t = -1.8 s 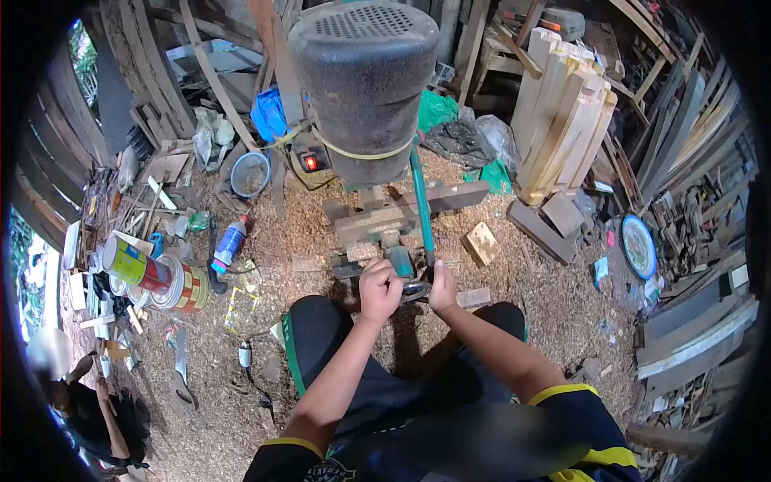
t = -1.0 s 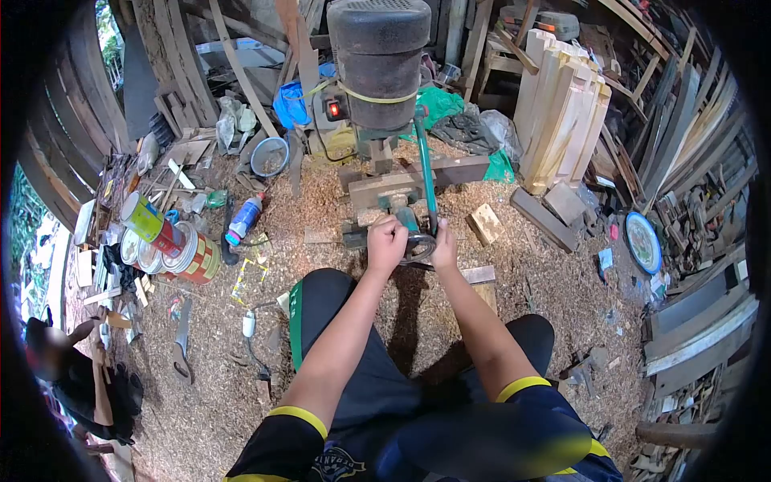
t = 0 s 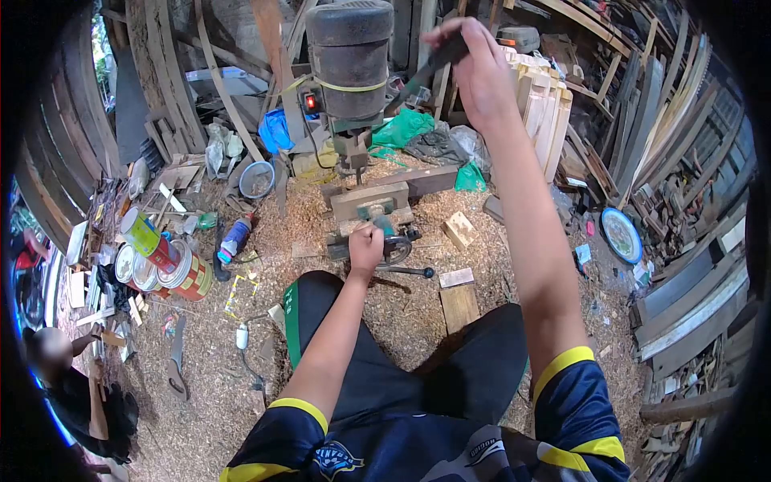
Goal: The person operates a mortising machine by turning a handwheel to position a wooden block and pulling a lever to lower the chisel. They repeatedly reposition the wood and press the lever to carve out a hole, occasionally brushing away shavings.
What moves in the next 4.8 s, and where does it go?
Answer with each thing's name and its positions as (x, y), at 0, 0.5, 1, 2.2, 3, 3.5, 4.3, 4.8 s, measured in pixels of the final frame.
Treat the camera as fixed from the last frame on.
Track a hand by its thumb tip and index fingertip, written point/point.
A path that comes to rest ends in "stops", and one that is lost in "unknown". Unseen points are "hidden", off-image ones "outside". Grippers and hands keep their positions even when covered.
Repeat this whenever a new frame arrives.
green lever with black grip: (422, 75) (414, 56) (414, 56) (414, 56) (410, 64) (420, 144) (409, 169) (409, 184)
right hand: (470, 21)/(442, 30) (439, 90)/(425, 85) (418, 265)/(420, 270) (449, 186)/(442, 189) outside (517, 148)/(464, 195) (414, 205)/(424, 182) (426, 209)/(419, 227)

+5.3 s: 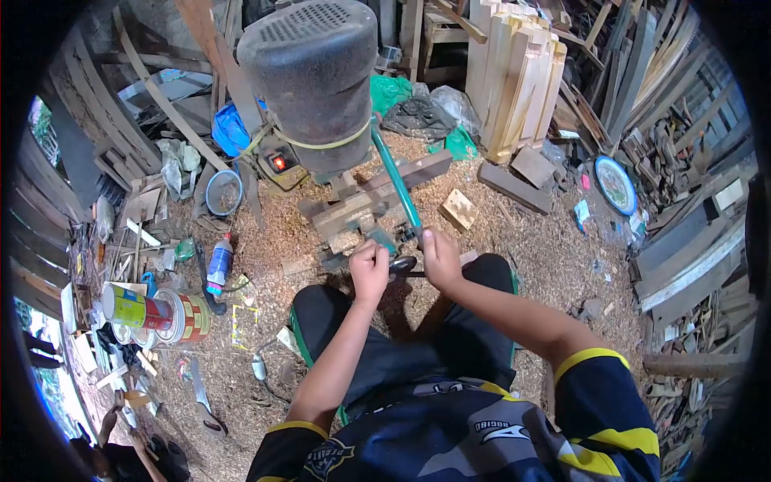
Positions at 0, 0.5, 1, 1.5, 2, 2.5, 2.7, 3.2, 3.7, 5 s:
green lever with black grip: (399, 184) (390, 184) (390, 178) (414, 180) (403, 47) (365, 21) (365, 21) (365, 21) (365, 21) (367, 3)
right hand: (426, 233)/(427, 242) (412, 230)/(408, 242) (413, 227)/(410, 240) (451, 254)/(451, 221) (480, 54)/outside (428, 256)/(430, 246) (429, 260)/(426, 262) (423, 269)/(422, 266) (420, 269)/(424, 266) outside

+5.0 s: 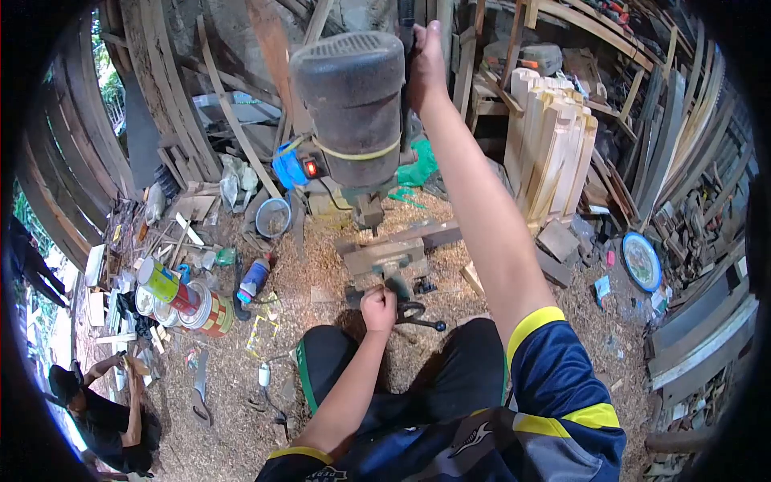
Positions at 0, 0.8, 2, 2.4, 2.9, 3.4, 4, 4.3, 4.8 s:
green lever with black grip: (406, 84) (433, 170) (433, 234) (426, 243) (422, 237) (421, 242) (421, 240) (435, 224) (435, 129)
right hand: (429, 24)/(386, 27) (525, 137)/(479, 148) (437, 290)/(439, 281) (431, 297)/(440, 286) (433, 281)/(437, 285) (435, 281)/(431, 286) (436, 288)/(436, 292) (458, 260)/(460, 234) (498, 91)/(449, 85)

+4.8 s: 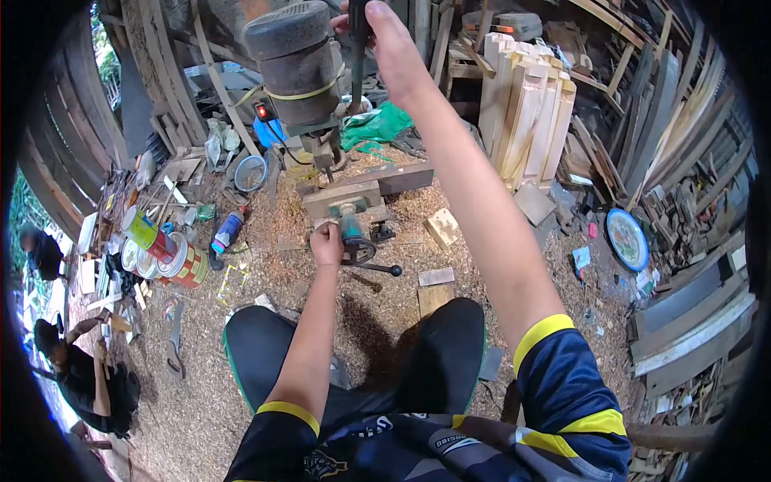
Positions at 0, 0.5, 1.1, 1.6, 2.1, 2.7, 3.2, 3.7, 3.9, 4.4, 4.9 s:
green lever with black grip: (358, 58) (358, 75) (358, 75) (358, 75) (358, 75) (358, 75) (358, 75) (358, 75) (358, 75) (358, 75) (384, 112)
metal handle with black ball knob: (376, 268) (376, 268) (376, 267) (370, 266) (361, 265) (360, 266) (358, 265) (357, 265) (360, 266) (367, 266) (367, 266)
right hand: (375, 4)/(343, 10) (391, 199)/(388, 201) (388, 255)/(390, 259) (385, 257)/(386, 259) (378, 256)/(381, 257) (375, 257)/(379, 256) (372, 256)/(376, 255) (371, 256)/(376, 257) (371, 257)/(378, 254) outside (396, 80)/(374, 129)

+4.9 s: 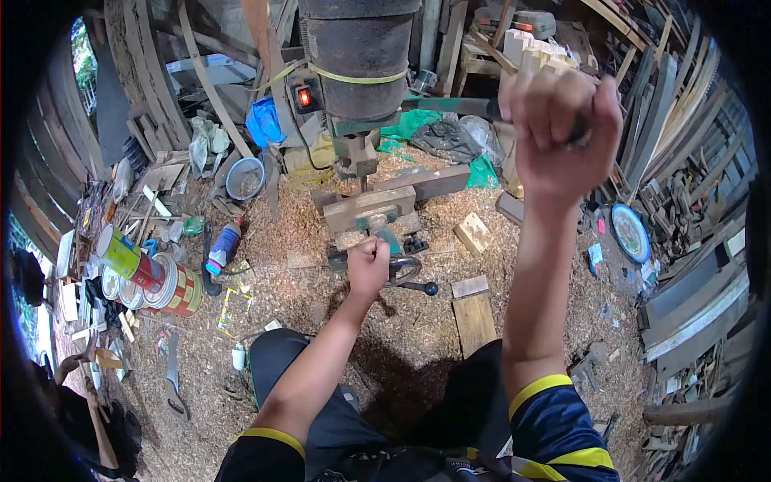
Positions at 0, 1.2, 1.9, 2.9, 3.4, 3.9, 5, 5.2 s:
green lever with black grip: (470, 106) (448, 183) (432, 202) (412, 200) (418, 187) (463, 104) (423, 61) (423, 61)
metal handle with black ball knob: (413, 286) (413, 286) (413, 286) (413, 286) (413, 286) (413, 286) (397, 289) (397, 288)
right hand: (613, 88)/(567, 138) (450, 223)/(455, 216) (427, 237)/(430, 242) (426, 232)/(431, 227) (420, 248)/(442, 221) (586, 89)/(544, 81) (441, 254)/(436, 237) unknown

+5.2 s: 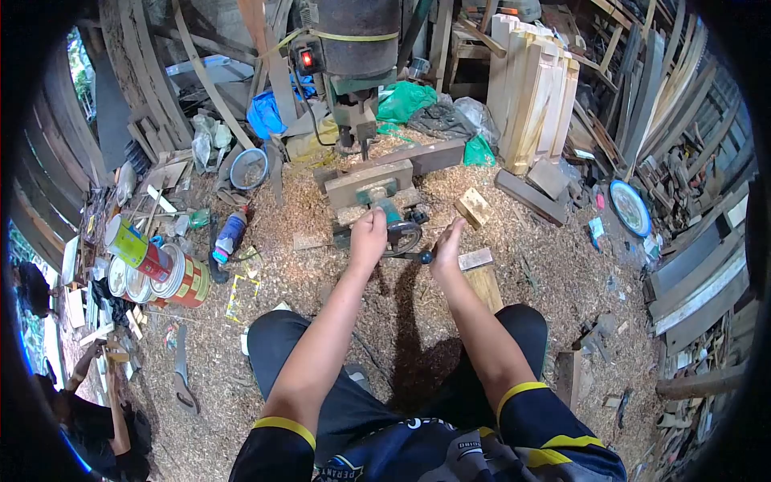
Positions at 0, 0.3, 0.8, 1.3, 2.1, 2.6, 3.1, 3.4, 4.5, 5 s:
green lever with black grip: (416, 24) (416, 24) (416, 24) (416, 24) (416, 24) (416, 24) (416, 24) (416, 24) (437, 39) (438, 61)
metal handle with black ball knob: (402, 256) (402, 257) (401, 257) (391, 259) (383, 265) (379, 266) (381, 263) (381, 263) hidden hidden
left hand: (380, 207)/(383, 228) (378, 206)/(379, 228) (376, 207)/(379, 228) (375, 208)/(379, 231) (373, 221)/(370, 233) (370, 222)/(365, 234) (377, 211)/(375, 224) (388, 198)/(386, 213) (376, 188)/(376, 211) (378, 189)/(379, 212)

